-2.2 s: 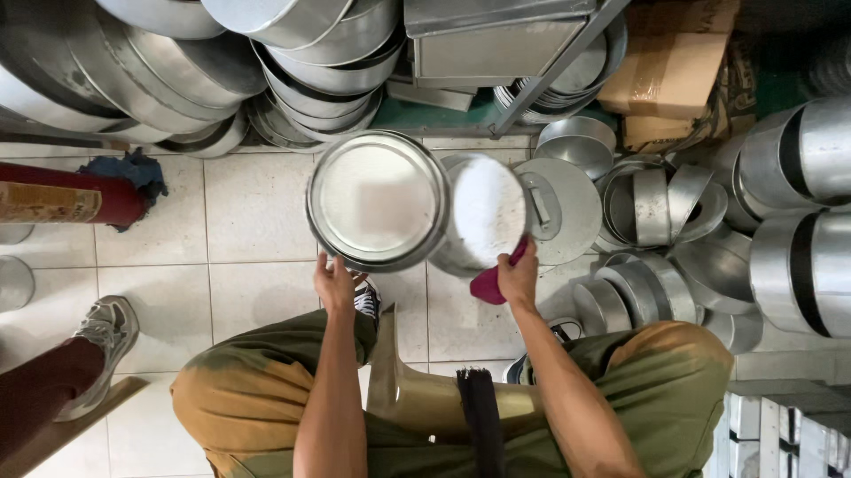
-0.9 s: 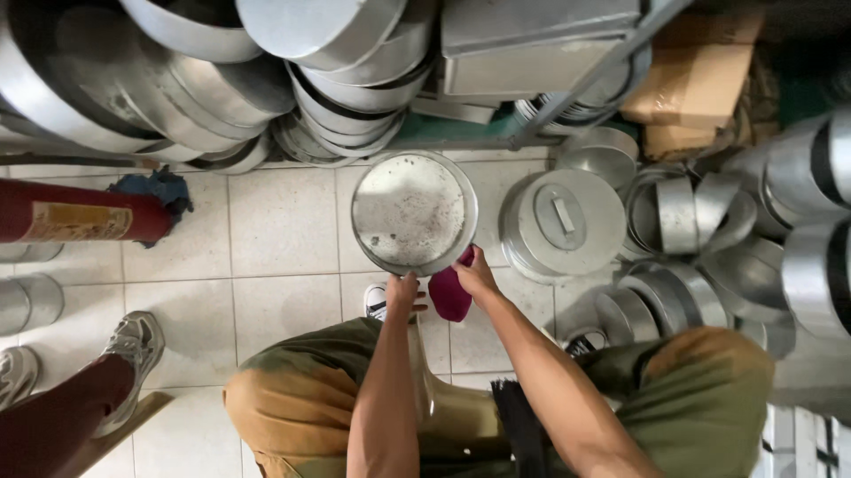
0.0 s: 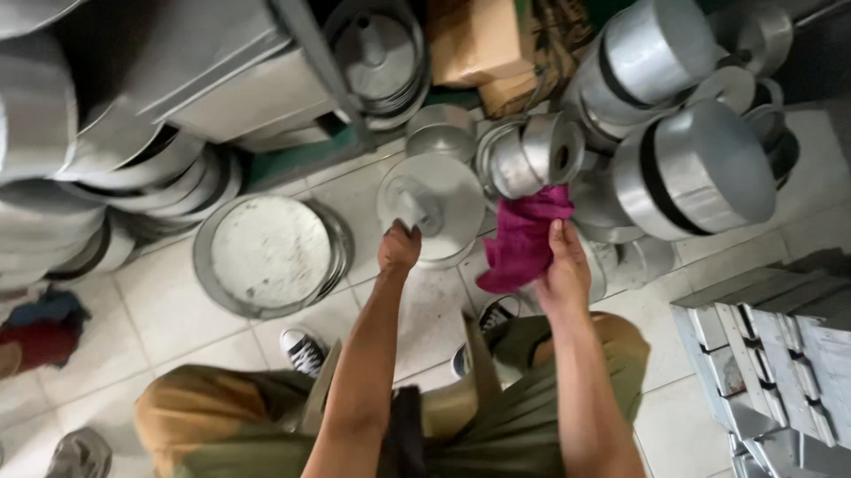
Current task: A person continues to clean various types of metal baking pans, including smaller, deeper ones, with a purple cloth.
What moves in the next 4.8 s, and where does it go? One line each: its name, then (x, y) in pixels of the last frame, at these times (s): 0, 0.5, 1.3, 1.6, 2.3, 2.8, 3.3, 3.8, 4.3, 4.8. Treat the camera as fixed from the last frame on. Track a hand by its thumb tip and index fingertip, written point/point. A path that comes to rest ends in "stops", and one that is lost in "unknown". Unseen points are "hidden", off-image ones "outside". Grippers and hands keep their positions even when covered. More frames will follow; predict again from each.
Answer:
purple cloth: (524, 239) (513, 215) (370, 293) (321, 300) (357, 309) (404, 299) (417, 327) (301, 295) (315, 347) (297, 306)
small metal lid with handle: (414, 206) (408, 211) (362, 326) (342, 319) (312, 318) (372, 329) (353, 327) (334, 371) (316, 293) (318, 354)
left hand: (420, 233)/(411, 240) (420, 211)/(393, 194) (309, 297)/(388, 281) (305, 305)/(335, 302) (278, 308)/(318, 293) (341, 312)/(351, 284) (301, 322)/(371, 302) (293, 336)/(348, 314) (265, 315)/(304, 289) (273, 328)/(320, 294)
right hand: (560, 230)/(552, 225) (533, 205)/(528, 201) (363, 311)/(349, 277) (344, 346)/(326, 330) (369, 320)/(369, 315) (399, 316)/(419, 287) (446, 313)/(433, 309) (324, 320)/(316, 277) (344, 369)/(321, 368) (310, 327)/(297, 281)

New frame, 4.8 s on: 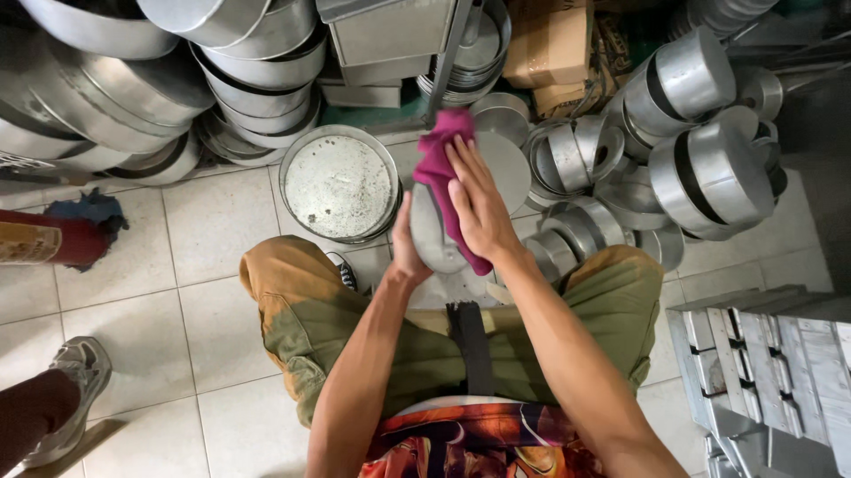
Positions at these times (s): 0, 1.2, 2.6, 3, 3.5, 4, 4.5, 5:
purple cloth: (445, 173) (424, 198) (486, 220) (440, 215) (413, 221) (472, 204) (436, 242) (437, 222)
small metal lid with handle: (433, 232) hidden (456, 204) (419, 198) (384, 204) (413, 220) (412, 233) (390, 219)
left hand: (409, 197)/(443, 184) (470, 232)/(440, 180) (431, 207)/(433, 176) (392, 189)/(403, 180) (368, 198)/(379, 215) (360, 202)/(371, 221) (352, 202)/(370, 230) (355, 210)/(380, 228)
right hand: (455, 189)/(449, 153) (436, 180)/(429, 155) (488, 186)/(479, 180) (452, 215)/(446, 201) (419, 219)/(407, 196) (526, 199)/(509, 189) (461, 226)/(437, 237) (446, 238)/(431, 212)

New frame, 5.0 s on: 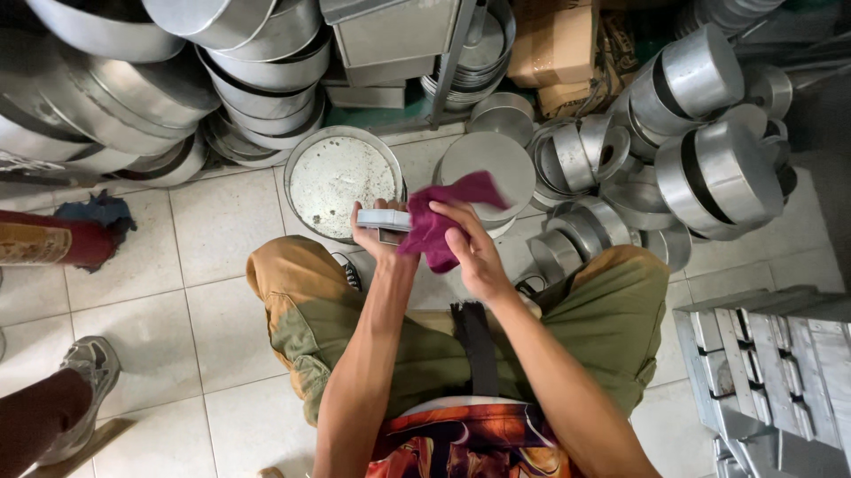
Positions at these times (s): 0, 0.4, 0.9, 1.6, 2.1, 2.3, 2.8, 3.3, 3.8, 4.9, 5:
purple cloth: (439, 223) (462, 228) (442, 220) (444, 197) (447, 208) (455, 203) (534, 199) (421, 217) (476, 188) (458, 213) (449, 239)
small metal lid with handle: (392, 220) (420, 217) (417, 201) (445, 236) (437, 239) (466, 251) (456, 219) (456, 227) (455, 236) (430, 203) (426, 200)
left hand: (357, 211)/(382, 229) (379, 207)/(392, 208) (418, 209)/(432, 212) (425, 209)/(439, 209) (417, 209)/(428, 210) (467, 218)/(462, 223) (423, 190)/(427, 193) (434, 217)/(440, 198) (441, 195)/(452, 198) (436, 214)/(435, 199) (430, 208)/(416, 191)
right hand: (447, 239)/(432, 213) (496, 206)/(477, 219) (444, 263)/(447, 246) (470, 215)/(462, 184) (460, 215)/(450, 193) (467, 197)/(457, 182) (581, 193)/(558, 180) (436, 257)/(418, 239) (473, 218)/(469, 209) (448, 234)/(433, 236) (442, 256)/(439, 251)

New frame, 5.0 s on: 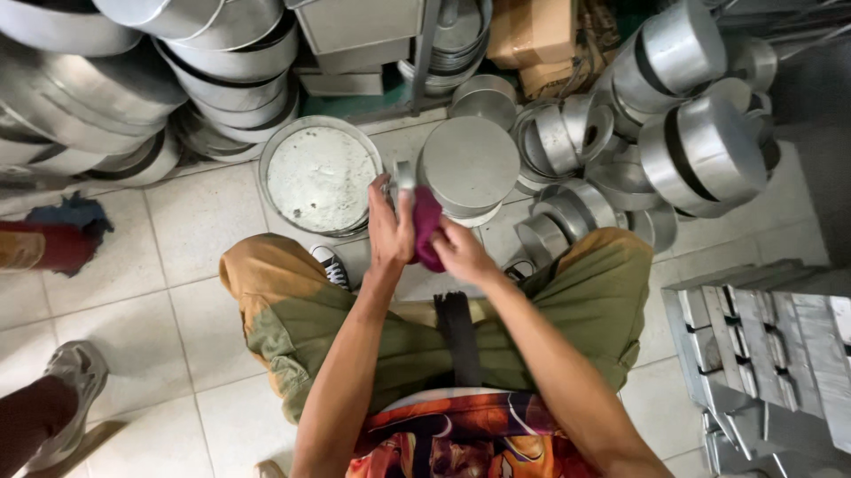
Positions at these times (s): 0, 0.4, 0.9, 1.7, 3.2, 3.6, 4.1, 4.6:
purple cloth: (427, 228) (490, 229) (473, 235) (486, 214) (576, 165) (573, 164) (570, 166) (578, 155)
small metal lid with handle: (404, 189) (374, 212) (400, 229) (344, 190) (352, 197) stops
left hand: (405, 198)/(391, 181) (388, 225)/(379, 201) (409, 226)/(401, 223) (352, 194)/(355, 190) (460, 174)/(444, 206) (459, 178)/(436, 201) (445, 170)/(432, 193) (453, 144)/(426, 162)
right hand: (420, 246)/(418, 240) (497, 228)/(489, 224) (482, 242)/(474, 241) (491, 222)/(492, 217) (581, 179)/(587, 168) (596, 171)/(590, 168) (595, 170)/(586, 168) (600, 156)/(599, 153)

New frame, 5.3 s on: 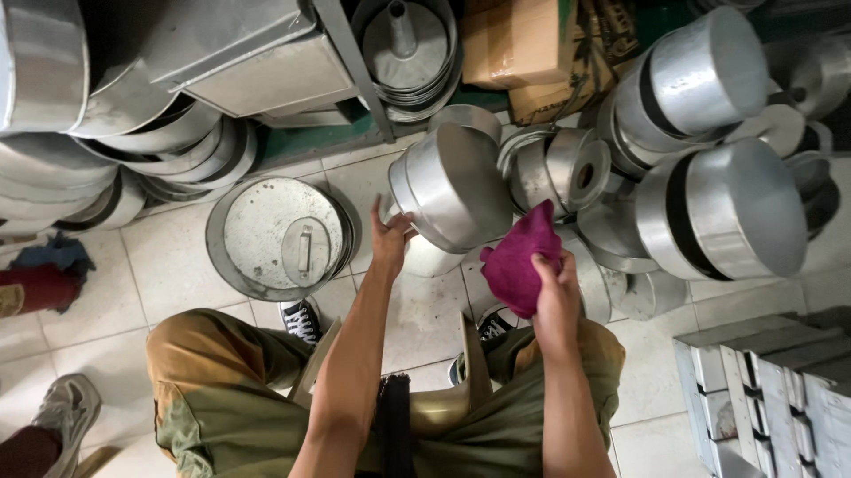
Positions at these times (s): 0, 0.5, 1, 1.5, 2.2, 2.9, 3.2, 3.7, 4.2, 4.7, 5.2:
purple cloth: (521, 263) (485, 224) (471, 236) (470, 241) (616, 223) (573, 258) (511, 267) (464, 323) (460, 343) (480, 343) (498, 315)
deep round metal pan: (460, 189) (462, 216) (454, 230) (450, 230) (543, 204) (554, 137) (481, 146) (364, 223) (424, 244) (419, 244) (390, 253)
smaller round metal pan: (403, 190) (428, 224) (413, 243) (412, 251) (400, 222) (423, 228) (429, 264) stops
left hand: (414, 219)/(381, 201) (466, 262)/(457, 259) (456, 272)/(451, 272) (435, 276)/(429, 270) (418, 281)/(424, 272) (440, 285)/(443, 265) (379, 238)/(386, 221) (330, 308)/(290, 276) (391, 327)/(377, 307) (308, 290)/(350, 288) (310, 300)/(331, 278)
right hand: (534, 263)/(540, 258) (457, 255)/(504, 220) (456, 263)/(478, 238) (452, 257)/(481, 233) (567, 254)/(638, 238) (595, 217)/(611, 226) (532, 230)/(541, 232) (479, 300)/(489, 290) (501, 310)/(478, 298) (507, 307)/(489, 297) (529, 348)/(526, 304)

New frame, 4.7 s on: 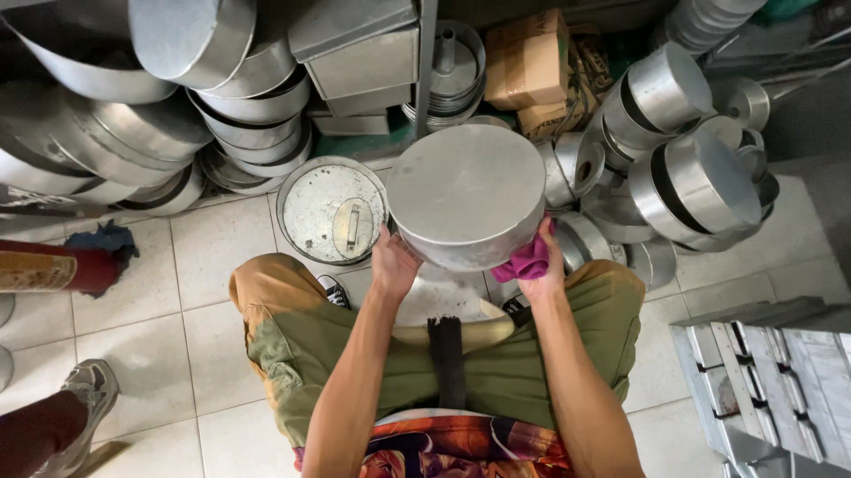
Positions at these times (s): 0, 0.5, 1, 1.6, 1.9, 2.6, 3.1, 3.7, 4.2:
purple cloth: (524, 259) (544, 218) (454, 212) (489, 176) (468, 207) (466, 192) (532, 166) (465, 177) (452, 170)
deep round metal pan: (467, 195) (437, 209) (450, 187) (439, 192) (447, 189) (441, 181) (451, 195) (417, 160) (424, 211)
left hand: (378, 228)/(411, 229) (381, 233)/(391, 227) (412, 242)/(418, 228) (402, 242)/(419, 227) (409, 245)/(427, 230) (405, 250)/(423, 231) (380, 251)/(397, 240) (425, 206)/(440, 207) (437, 224)/(436, 234)
right hand: (547, 222)/(530, 222) (572, 231)/(564, 211) (419, 250)/(404, 226) (482, 207)/(491, 174) (459, 223)/(471, 191) (444, 236)/(461, 201) (552, 186)/(541, 166) (446, 236)/(439, 207) (455, 166)/(443, 145)

